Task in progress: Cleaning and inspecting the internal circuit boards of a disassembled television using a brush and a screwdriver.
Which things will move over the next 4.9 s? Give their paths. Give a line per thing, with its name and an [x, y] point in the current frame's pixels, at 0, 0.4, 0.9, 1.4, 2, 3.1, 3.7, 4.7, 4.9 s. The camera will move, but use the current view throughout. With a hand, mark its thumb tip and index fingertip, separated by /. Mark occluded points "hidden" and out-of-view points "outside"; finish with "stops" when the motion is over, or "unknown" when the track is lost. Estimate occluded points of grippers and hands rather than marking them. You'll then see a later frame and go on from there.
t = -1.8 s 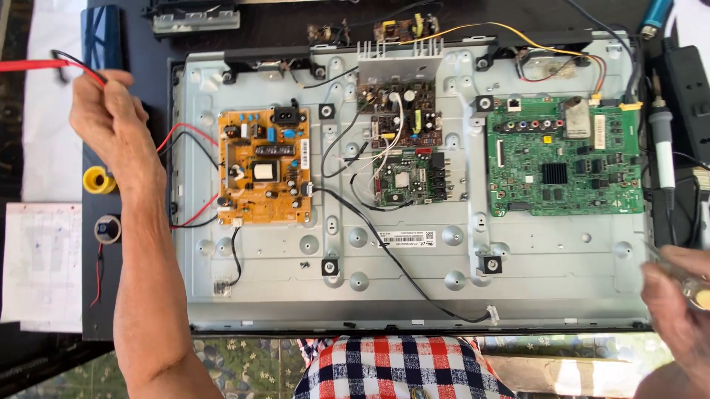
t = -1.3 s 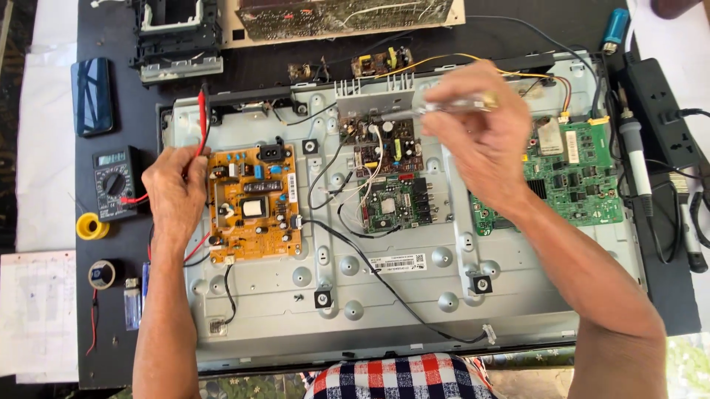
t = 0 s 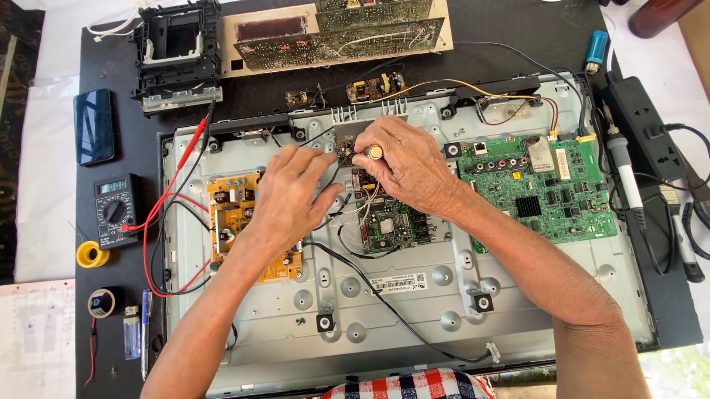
clear tester screwdriver with brass cap: [369, 153] [371, 153] [377, 148] [373, 152] [377, 147] [371, 145] [391, 146] [392, 174] [402, 195]
left hand: [339, 186]/[335, 159] [344, 177]/[340, 178] [307, 156]/[327, 153] [313, 166]/[321, 156] [345, 137]/[354, 107] [347, 140]/[362, 113] stops
right hand: [356, 153]/[357, 149] [356, 155]/[359, 151] [364, 155]/[368, 151] [361, 159]/[362, 152] [360, 152]/[358, 145] [356, 151]/[360, 146] [369, 151]/[371, 145] [372, 172]/[377, 171] [372, 184]/[389, 185]

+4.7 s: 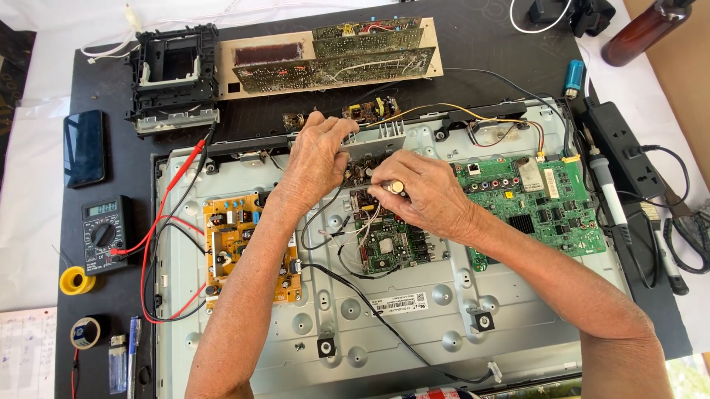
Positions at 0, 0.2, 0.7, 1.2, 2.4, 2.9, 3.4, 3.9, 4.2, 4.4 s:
clear tester screwdriver with brass cap: [390, 186] [400, 206] [403, 190] [409, 204] [385, 188] [380, 193] [383, 195] [384, 195] [364, 193] [374, 189]
right hand: [371, 184]/[376, 183] [371, 196]/[388, 197] [377, 176]/[397, 188] [380, 191]/[399, 201] [364, 178]/[382, 185] [362, 178]/[378, 188] [360, 181]/[377, 192] [358, 181]/[378, 191] [349, 177]/[364, 185] [354, 176]/[372, 183]

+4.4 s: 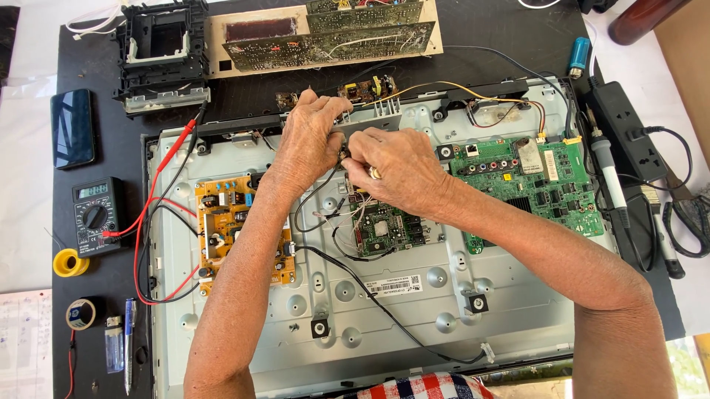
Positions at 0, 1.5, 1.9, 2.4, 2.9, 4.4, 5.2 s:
clear tester screwdriver with brass cap: [369, 171] [384, 169] [383, 171] [387, 169] [394, 169] [411, 163] [418, 156]
right hand: [349, 157]/[367, 165] [359, 160]/[378, 166] [359, 156]/[376, 167] [361, 157]/[381, 165] [369, 154]/[387, 168] [389, 145]/[408, 160] [394, 140]/[409, 154]

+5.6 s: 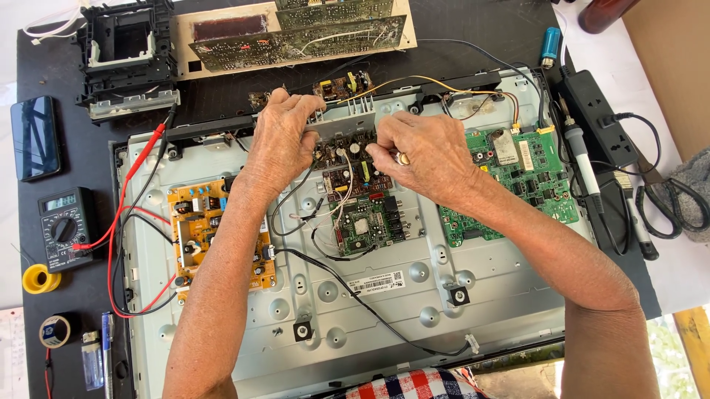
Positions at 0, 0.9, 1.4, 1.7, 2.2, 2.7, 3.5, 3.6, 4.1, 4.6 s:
clear tester screwdriver with brass cap: [397, 156] [393, 162] [400, 153] [388, 162] [395, 166] [399, 147] [406, 132] [400, 133] [389, 137] [371, 136]
right hand: [372, 142]/[394, 152] [369, 148]/[392, 158] [375, 139]/[394, 150] [369, 147]/[381, 160] [373, 152]/[393, 163] [372, 132]/[392, 145] [377, 119]/[393, 132] [373, 119]/[391, 131] [361, 123]/[377, 134] [345, 124]/[366, 133]

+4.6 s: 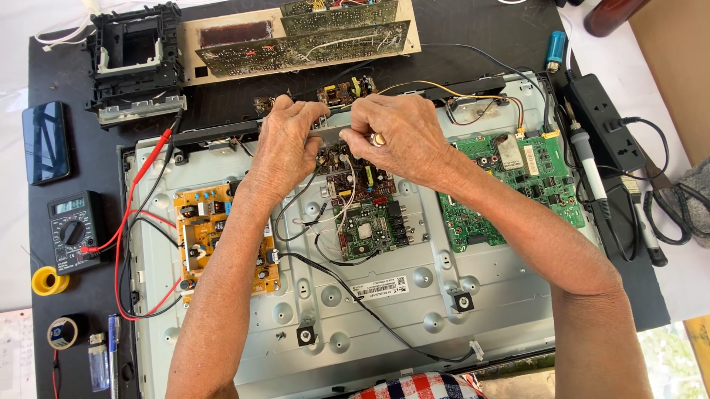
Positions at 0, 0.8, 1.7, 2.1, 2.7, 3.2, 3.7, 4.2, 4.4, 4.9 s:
clear tester screwdriver with brass cap: [373, 139] [353, 151] [355, 167] [350, 175] [352, 181] [354, 186] [350, 185] [356, 181] [377, 185] [495, 254]
left hand: [317, 143]/[327, 113] [317, 142]/[328, 114] [317, 140]/[327, 112] [317, 140]/[327, 112] [320, 138]/[328, 112] [318, 139]/[327, 113] [318, 138]/[328, 111] [318, 138]/[327, 110] [308, 135]/[324, 110] [281, 141]/[321, 96]
right hand: [347, 128]/[367, 136] [328, 139]/[344, 152] [328, 158]/[348, 163] [324, 164]/[344, 170] [326, 166]/[345, 176] [323, 171]/[346, 181] [323, 171]/[343, 180] [328, 169]/[347, 178] [350, 179]/[373, 190] [491, 263]/[495, 247]

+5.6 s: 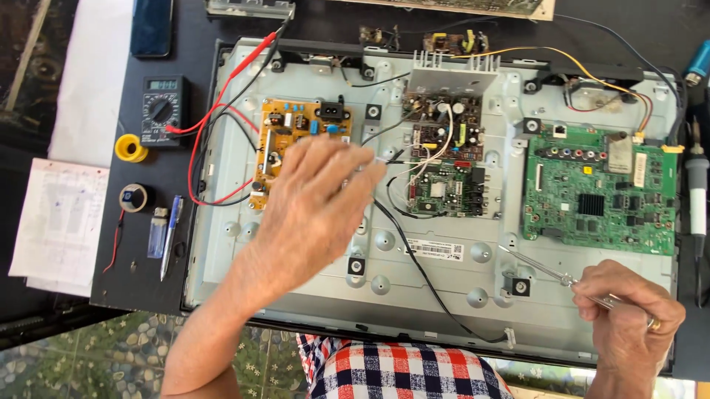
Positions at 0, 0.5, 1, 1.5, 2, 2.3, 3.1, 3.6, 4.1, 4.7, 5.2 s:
clear tester screwdriver with brass cap: [579, 287] [572, 270] [553, 282] [495, 258] [470, 237] [467, 235] [510, 241] [512, 239] [512, 237] [551, 248] [529, 249]
left hand: [366, 181]/[381, 167] [318, 262]/[324, 247] [322, 291]/[325, 274] [352, 293]/[349, 273] [364, 290]/[355, 272] [360, 288]/[350, 270] [353, 288]/[340, 271] [354, 287]/[341, 272] [353, 287]/[341, 272] stops
right hand: [623, 310]/[580, 285] [586, 289]/[584, 268] [575, 295]/[582, 283] [482, 259]/[496, 250] [455, 242]/[469, 229] [454, 240]/[465, 228] [500, 241]/[517, 235] [502, 236]/[516, 234] [507, 234]/[516, 232] [545, 238]/[557, 240] [517, 245]/[531, 240]

